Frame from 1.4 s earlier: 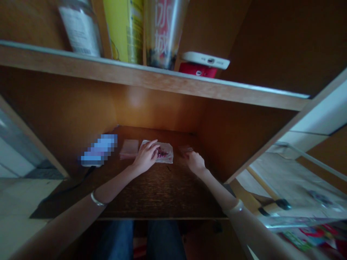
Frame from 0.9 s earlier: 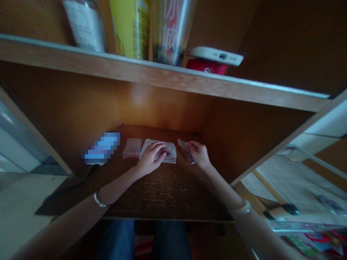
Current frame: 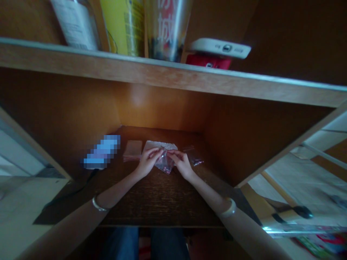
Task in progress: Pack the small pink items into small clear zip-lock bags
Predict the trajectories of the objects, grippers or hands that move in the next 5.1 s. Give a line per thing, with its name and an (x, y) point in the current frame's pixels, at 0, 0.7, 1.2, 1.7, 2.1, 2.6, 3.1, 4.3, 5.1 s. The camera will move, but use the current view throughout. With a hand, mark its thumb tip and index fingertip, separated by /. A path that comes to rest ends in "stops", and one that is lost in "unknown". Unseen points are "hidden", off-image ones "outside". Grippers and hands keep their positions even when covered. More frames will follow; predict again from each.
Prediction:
small clear zip-lock bag: (165, 162) (166, 163) (165, 163) (165, 163) (166, 161) (167, 161) (172, 158) (179, 153) (174, 148)
left hand: (163, 151)/(162, 156) (165, 153)/(166, 155) (168, 157)/(171, 153) (167, 155)/(169, 154) (166, 153)/(167, 154) (165, 156)/(168, 153) (164, 153)/(166, 155) (162, 156)/(172, 153) (167, 156)/(170, 150)
right hand: (168, 153)/(166, 155) (168, 153)/(169, 166) (168, 153)/(167, 161) (168, 152)/(168, 160) (168, 154)/(166, 158) (169, 154)/(167, 159) (167, 158)/(165, 160) (167, 159)/(165, 163) (169, 149)/(166, 149)

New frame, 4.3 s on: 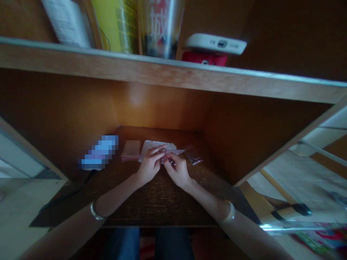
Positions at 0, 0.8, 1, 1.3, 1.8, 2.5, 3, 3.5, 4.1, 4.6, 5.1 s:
small clear zip-lock bag: (177, 152) (172, 147) (175, 145) (175, 146) (178, 146) (182, 145) (172, 142) (168, 140) (170, 145) (168, 142) (167, 138)
left hand: (161, 156)/(170, 152) (166, 156)/(169, 150) (165, 155)/(169, 150) (164, 158)/(166, 152) (163, 161)/(165, 152) (164, 160)/(165, 153) (164, 153)/(165, 150) (160, 149)/(161, 150) (160, 150)/(160, 151) (157, 147)/(157, 149) (157, 146)/(158, 148)
right hand: (165, 159)/(164, 162) (168, 148)/(165, 149) (169, 147)/(169, 146) (168, 149)/(174, 145) unknown

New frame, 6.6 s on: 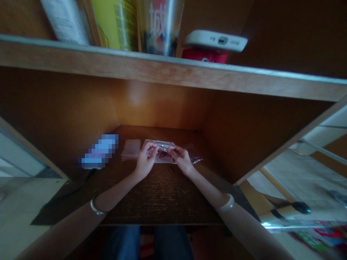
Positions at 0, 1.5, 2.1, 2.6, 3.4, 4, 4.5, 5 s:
small clear zip-lock bag: (164, 147) (167, 148) (167, 147) (166, 144) (158, 142) (166, 139) (151, 137) (130, 146)
left hand: (158, 148)/(157, 148) (163, 151)/(164, 152) (163, 151)/(165, 150) (162, 150)/(163, 149) (160, 148)/(159, 142) (161, 151)/(161, 144) (147, 145)/(145, 134) (124, 153)/(121, 144)
right hand: (168, 149)/(168, 152) (165, 152)/(165, 153) (164, 154)/(162, 156) (162, 156)/(161, 156) (160, 160)/(158, 159) (167, 151)/(167, 151) (155, 148)/(156, 141) (135, 153)/(136, 149)

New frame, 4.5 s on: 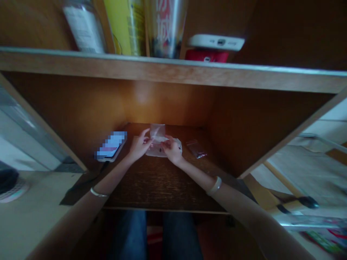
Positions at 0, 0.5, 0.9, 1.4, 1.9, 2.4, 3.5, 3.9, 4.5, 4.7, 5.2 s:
small clear zip-lock bag: (157, 133) (138, 142) stops
small clear zip-lock bag: (196, 149) (196, 149) (196, 149) (197, 145) (195, 142) (169, 161) (171, 163) (166, 161) (163, 161) (170, 160) (170, 158)
left hand: (153, 140)/(151, 130) (132, 148)/(130, 140) (144, 136)/(142, 131) (176, 137)/(176, 133) (171, 145)/(172, 140) (167, 158)/(167, 160) (170, 163)/(172, 161) (166, 158)/(168, 159) (157, 157)/(158, 156) (163, 164)/(163, 163) (165, 167)/(171, 158)
right hand: (161, 143)/(162, 137) (143, 148)/(143, 144) (172, 139)/(173, 135) (192, 147)/(190, 146) (198, 141)/(192, 141) (175, 158)/(181, 158) (172, 160)/(170, 167) (169, 161)/(166, 167) (161, 170)/(159, 176) (167, 165)/(164, 169) (169, 168)/(166, 171)

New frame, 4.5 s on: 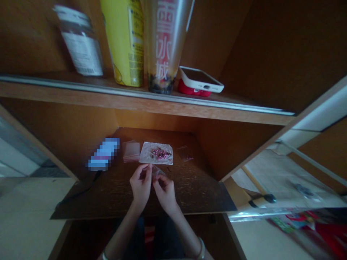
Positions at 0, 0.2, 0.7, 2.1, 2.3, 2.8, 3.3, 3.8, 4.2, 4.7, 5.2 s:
small clear zip-lock bag: (157, 173) (163, 172) (163, 170) (169, 175) (181, 174) (180, 175) (179, 174) (174, 172) (170, 168) (157, 166) (155, 167)
handful of small pink items: hidden hidden hidden hidden (144, 177) (141, 165) hidden hidden hidden hidden hidden
left hand: (151, 166)/(151, 165) (156, 173)/(156, 172) (158, 175)/(163, 166) unknown
right hand: (154, 179)/(152, 184) (160, 174)/(156, 177) (161, 177)/(159, 179) (157, 178)/(172, 165) (175, 172)/(180, 168) (175, 172)/(178, 170) (174, 172)/(178, 169) (175, 172)/(170, 168) (168, 172)/(162, 168) (161, 173)/(159, 172) (161, 174)/(160, 175)

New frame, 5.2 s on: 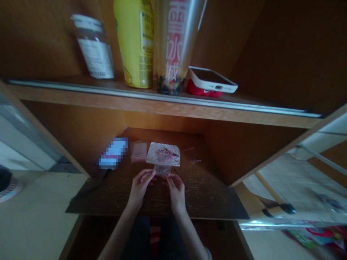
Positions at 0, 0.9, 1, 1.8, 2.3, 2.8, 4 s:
left hand: (156, 174)/(155, 173) (159, 178)/(160, 178) (160, 178)/(160, 179) (158, 177)/(157, 176) (159, 178)/(160, 178) (159, 178)/(159, 178) (156, 175)/(157, 175)

